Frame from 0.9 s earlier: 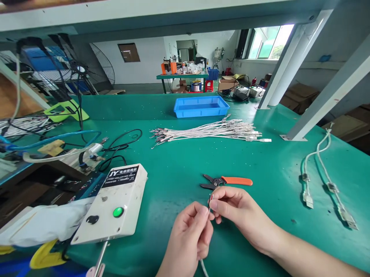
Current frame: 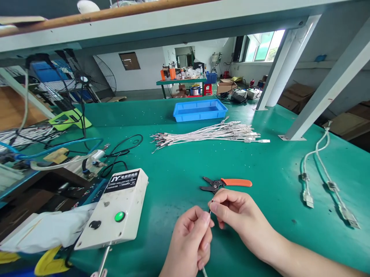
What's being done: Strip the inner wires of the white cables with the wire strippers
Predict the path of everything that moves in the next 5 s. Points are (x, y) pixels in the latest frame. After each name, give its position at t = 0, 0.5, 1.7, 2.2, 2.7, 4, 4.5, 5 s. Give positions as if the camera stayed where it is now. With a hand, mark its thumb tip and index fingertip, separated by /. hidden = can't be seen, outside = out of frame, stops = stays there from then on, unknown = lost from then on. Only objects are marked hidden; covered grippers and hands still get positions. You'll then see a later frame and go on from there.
white cable with exposed inner wires: (207, 231) (214, 248) (211, 248) (211, 247) (211, 248) (206, 249) (207, 248) (209, 248)
left hand: (206, 209)/(211, 227) (212, 223)/(219, 232) (211, 221)/(218, 236) (205, 214)/(213, 229) (210, 214)/(214, 224) (205, 214)/(213, 231) (204, 213)/(210, 226) (209, 214)/(212, 228)
right hand: (210, 202)/(212, 213) (209, 209)/(209, 217) (208, 214)/(214, 228) (209, 203)/(212, 222) (213, 195)/(215, 217) (209, 206)/(213, 218) (210, 201)/(212, 213) (210, 198)/(215, 212)

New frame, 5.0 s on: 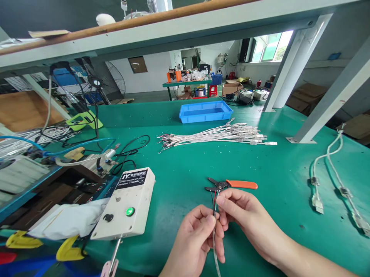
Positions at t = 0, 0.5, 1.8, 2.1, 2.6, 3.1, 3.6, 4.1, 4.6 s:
white cable with exposed inner wires: (214, 245) (215, 246) (213, 217) (212, 221) hidden hidden hidden outside hidden
left hand: (214, 213)/(217, 226) (212, 212)/(217, 222) (217, 212)/(219, 230) (218, 217)/(214, 243) unknown
right hand: (216, 197)/(220, 211) (219, 194)/(220, 209) (215, 205)/(215, 217) (211, 222)/(213, 229) unknown

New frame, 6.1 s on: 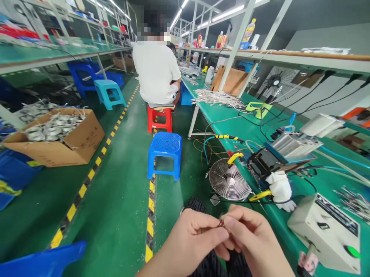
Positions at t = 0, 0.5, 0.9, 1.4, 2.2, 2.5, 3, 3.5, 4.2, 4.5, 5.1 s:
white cable with exposed inner wires: (221, 223) (222, 208) (227, 201) (231, 199) (232, 200) (230, 198) (229, 195) (230, 194) (229, 194) (229, 195) (236, 186)
left hand: (231, 229)/(241, 252) (225, 208)/(226, 226) (230, 199)/(226, 212) (233, 198)/(230, 207) (232, 199)/(232, 208) (230, 197)/(229, 202) (229, 193)/(225, 197) (230, 193)/(226, 198) (230, 192)/(227, 199) (230, 191)/(227, 198) (238, 182)/(234, 188)
right hand: (225, 219)/(227, 235) (231, 202)/(225, 215) (232, 198)/(224, 203) (234, 196)/(232, 203) (237, 192)/(234, 201) (236, 192)/(233, 201) (236, 189)/(230, 194) (234, 188)/(230, 194) (233, 187)/(230, 195) (234, 188)/(229, 192) (243, 178)/(239, 185)

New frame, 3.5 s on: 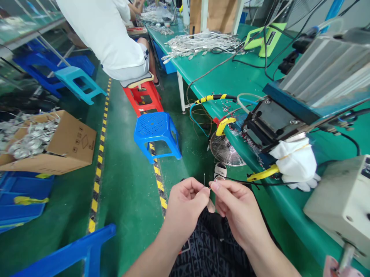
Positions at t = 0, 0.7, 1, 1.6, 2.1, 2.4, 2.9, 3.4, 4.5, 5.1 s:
white cable with exposed inner wires: (209, 192) (209, 192) (209, 192) (216, 180) (223, 156) (224, 154) (223, 154) (221, 157) (220, 160) (277, 244)
left hand: (210, 188)/(204, 198) (211, 187)/(207, 198) (211, 186)/(206, 196) (221, 172)/(214, 183) (239, 134)/(233, 142) (248, 127)/(241, 134) (248, 124)/(240, 131) (249, 124)/(241, 129) (250, 125)/(241, 130) (270, 241)/(257, 266)
right hand: (213, 184)/(210, 189) (213, 182)/(210, 192) (214, 182)/(210, 187) (227, 166)/(222, 176) (228, 160)/(225, 157) (227, 158)/(224, 160) (227, 159)/(224, 163) (228, 161)/(226, 164) (232, 164)/(229, 170) outside/(280, 255)

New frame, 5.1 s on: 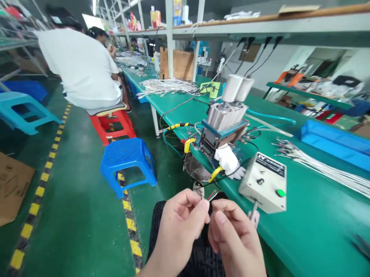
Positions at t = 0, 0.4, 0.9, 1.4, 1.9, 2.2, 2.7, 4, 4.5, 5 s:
white cable with exposed inner wires: (209, 200) (269, 260) (324, 251) (314, 246) (262, 243) (260, 248) (269, 256) (257, 252) (250, 250) (247, 252)
left hand: (205, 199)/(202, 217) (273, 259)/outside (333, 257)/(311, 269) (324, 253)/(318, 268) (265, 244)/(259, 261) (268, 254)/(269, 273) (275, 262)/outside (268, 256)/(259, 273) (253, 249)/(248, 265) (248, 248)/(252, 259)
right hand: (218, 212)/(212, 207) (281, 265)/(269, 261) (343, 255)/(332, 258) (328, 250)/(319, 254) (272, 244)/(262, 240) (267, 246)/(266, 266) (276, 251)/(277, 272) (264, 252)/(260, 265) (265, 242)/(253, 251) (259, 207)/(241, 209)

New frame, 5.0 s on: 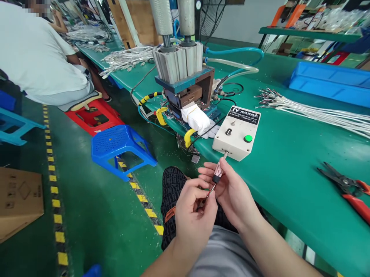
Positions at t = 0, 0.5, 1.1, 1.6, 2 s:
left hand: (210, 193)/(211, 200) (211, 191)/(211, 196) (213, 189)/(213, 196) (213, 188)/(213, 195) (213, 199)/(213, 209)
right hand: (219, 157)/(206, 164) (220, 157)/(208, 160) (239, 176)/(230, 173) (236, 161)/(244, 165) (239, 168)/(243, 165)

